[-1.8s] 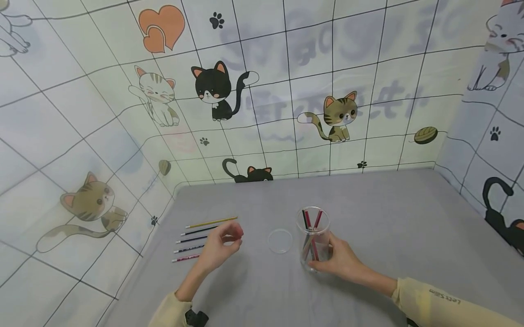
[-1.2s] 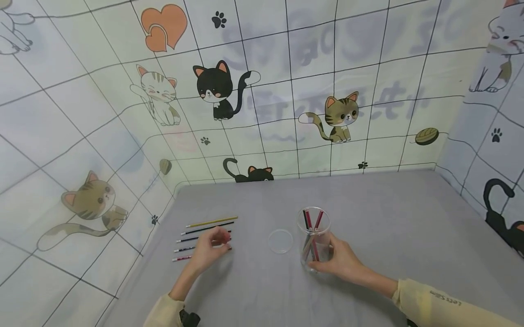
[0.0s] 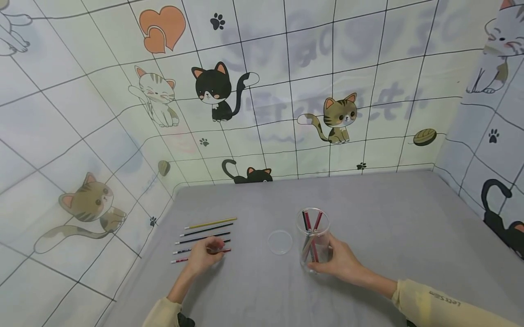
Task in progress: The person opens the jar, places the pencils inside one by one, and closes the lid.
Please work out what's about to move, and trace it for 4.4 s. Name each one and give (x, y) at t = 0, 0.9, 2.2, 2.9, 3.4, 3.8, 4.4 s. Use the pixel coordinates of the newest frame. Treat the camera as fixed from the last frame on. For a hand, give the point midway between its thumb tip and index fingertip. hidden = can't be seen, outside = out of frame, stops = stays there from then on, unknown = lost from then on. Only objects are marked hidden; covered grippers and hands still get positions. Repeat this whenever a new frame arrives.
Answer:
red pencil: (201, 256) (201, 259) (219, 228) (247, 214) (271, 197) (296, 191) (321, 196)
left hand: (226, 251) (227, 256) (245, 219) (273, 196) (296, 176) (323, 170) (343, 179)

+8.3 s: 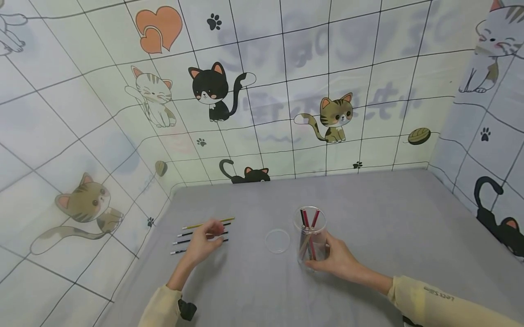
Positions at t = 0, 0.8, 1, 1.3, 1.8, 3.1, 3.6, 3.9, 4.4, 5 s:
dark blue patterned pencil: (199, 247) (199, 247) (199, 247) (199, 247) (199, 247) (204, 241) (222, 236) (232, 230) (262, 212) (303, 200)
left hand: (226, 235) (222, 238) (222, 238) (222, 239) (223, 241) (228, 235) (244, 228) (254, 218) (284, 199) (327, 189)

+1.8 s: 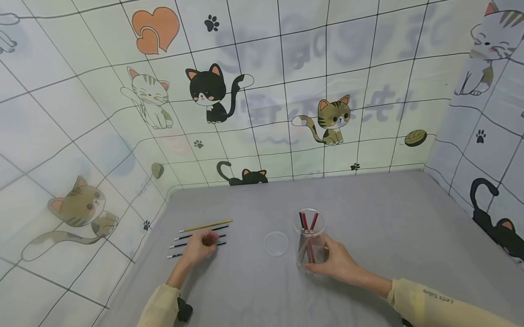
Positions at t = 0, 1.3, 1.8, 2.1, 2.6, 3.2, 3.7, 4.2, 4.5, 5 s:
dark blue patterned pencil: (196, 251) (202, 244) (220, 239) (231, 233) (261, 214) (303, 203) (320, 198) (307, 195) (304, 191) (306, 211)
left hand: (220, 244) (226, 238) (243, 230) (253, 221) (283, 201) (327, 192) (340, 186) (311, 171) (304, 166) (301, 191)

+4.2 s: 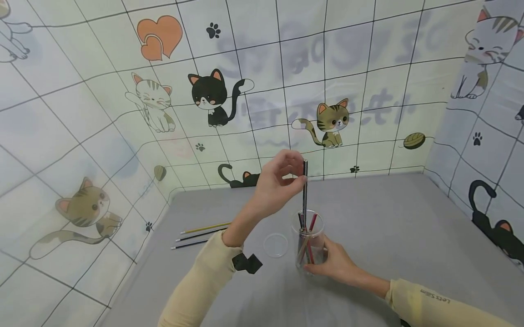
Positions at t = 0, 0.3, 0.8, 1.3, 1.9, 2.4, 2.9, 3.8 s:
dark blue patterned pencil: (305, 195) (302, 192) (305, 211) (302, 223) (311, 244) hidden hidden hidden
left hand: (308, 171) (301, 167) (299, 192) (294, 204) (282, 205) (247, 220) (228, 229) (220, 231)

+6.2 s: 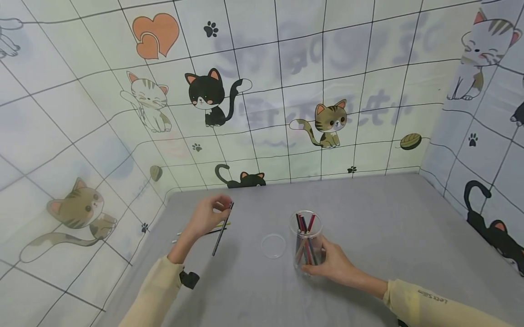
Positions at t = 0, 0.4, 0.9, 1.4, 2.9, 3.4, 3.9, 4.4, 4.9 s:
dark navy pencil: (223, 230) (236, 219) (256, 197) (268, 188) (299, 224) (307, 226) hidden hidden hidden
left hand: (233, 208) (240, 196) (246, 175) (254, 165) (286, 209) (296, 204) (285, 202) (244, 216) (231, 223)

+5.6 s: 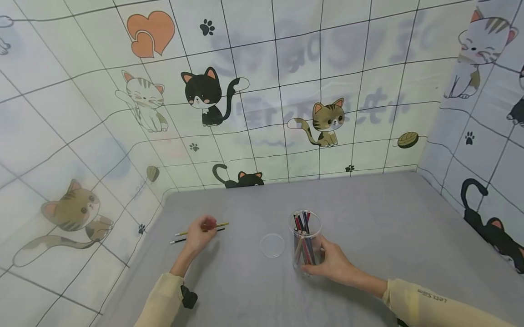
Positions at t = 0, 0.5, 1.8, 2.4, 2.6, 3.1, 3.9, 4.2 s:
black pencil: (197, 236) (197, 236) (196, 237) (204, 232) (208, 230) (225, 221) (252, 202) (261, 191)
left hand: (219, 226) (217, 226) (219, 229) (222, 216) (223, 212) (234, 200) (245, 177) (249, 166)

